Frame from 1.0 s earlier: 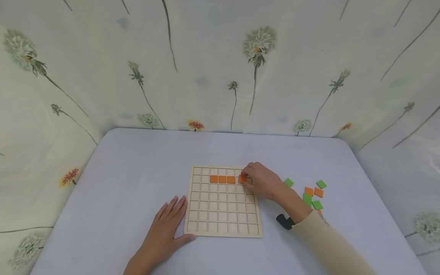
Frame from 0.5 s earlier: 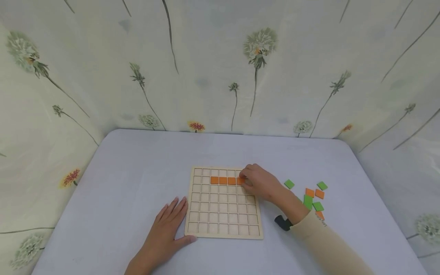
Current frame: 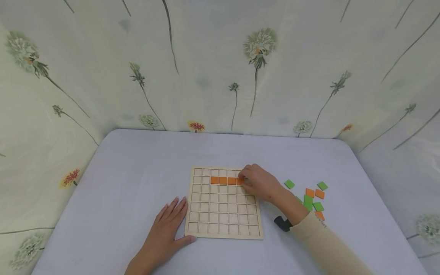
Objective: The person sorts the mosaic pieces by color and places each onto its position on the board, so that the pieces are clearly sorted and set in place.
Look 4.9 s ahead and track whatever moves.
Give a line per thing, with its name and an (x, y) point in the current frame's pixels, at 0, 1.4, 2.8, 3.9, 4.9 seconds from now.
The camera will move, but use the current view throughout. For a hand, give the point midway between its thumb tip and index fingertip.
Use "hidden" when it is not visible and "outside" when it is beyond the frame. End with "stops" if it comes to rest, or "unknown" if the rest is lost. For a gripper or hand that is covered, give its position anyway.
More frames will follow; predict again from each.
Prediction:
orange square tile: (310, 192) hidden (310, 192) (309, 191) (258, 189)
right hand: (249, 180) (279, 183) (317, 192) (316, 192) (266, 189)

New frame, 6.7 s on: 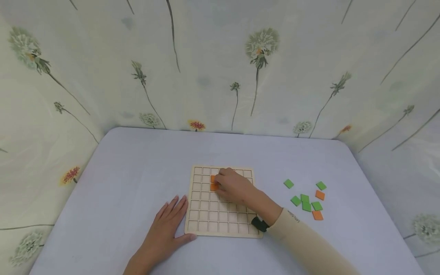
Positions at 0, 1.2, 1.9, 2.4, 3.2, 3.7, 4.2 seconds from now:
orange square tile: (318, 215) hidden hidden (320, 214) (321, 212) (308, 203) (292, 199)
right hand: (225, 187) (283, 195) (314, 209) (323, 214) (326, 213) (314, 205) (299, 199)

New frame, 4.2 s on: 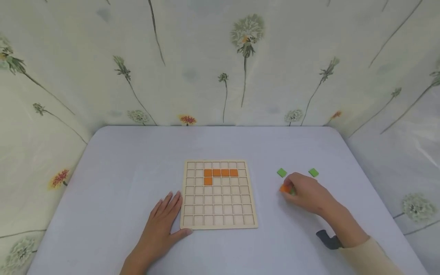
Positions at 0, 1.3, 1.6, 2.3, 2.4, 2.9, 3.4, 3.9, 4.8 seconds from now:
orange square tile: (285, 189) (232, 177) (224, 177) (216, 179) stops
right hand: (291, 188) (239, 178) (232, 178) (225, 179) (225, 179) (226, 179) (228, 178) (249, 176) (302, 175)

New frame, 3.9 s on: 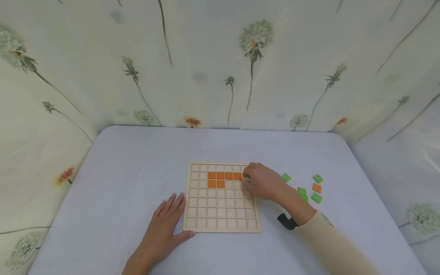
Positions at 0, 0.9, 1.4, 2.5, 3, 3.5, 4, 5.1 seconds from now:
orange square tile: (317, 187) (317, 186) (317, 186) (316, 185) (294, 173) (255, 171) (233, 179) (230, 183)
right hand: (252, 179) (306, 180) (318, 183) (320, 187) (298, 176) (261, 173) (240, 180) (237, 182)

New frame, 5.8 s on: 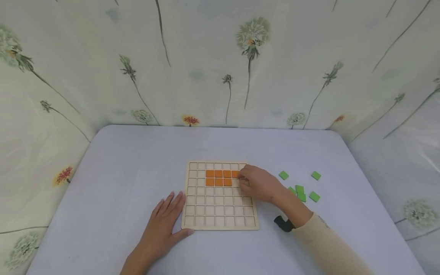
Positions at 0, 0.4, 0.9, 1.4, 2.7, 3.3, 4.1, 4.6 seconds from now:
green square tile: (291, 190) (291, 190) (291, 190) (291, 190) (285, 189) (272, 189) (248, 191) (231, 195)
right hand: (248, 180) (268, 181) (290, 186) (297, 191) (292, 188) (279, 187) (256, 191) (239, 195)

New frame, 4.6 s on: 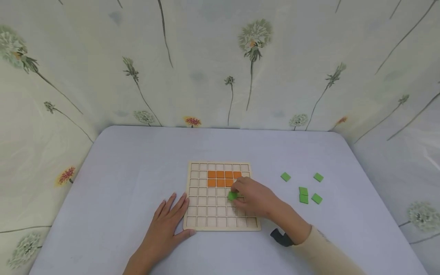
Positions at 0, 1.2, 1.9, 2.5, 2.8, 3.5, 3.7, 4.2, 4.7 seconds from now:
green square tile: (232, 196) (214, 199) stops
right hand: (241, 196) (222, 197) (223, 198) (225, 198) (232, 195) (268, 180) (280, 176) (292, 176) (293, 177)

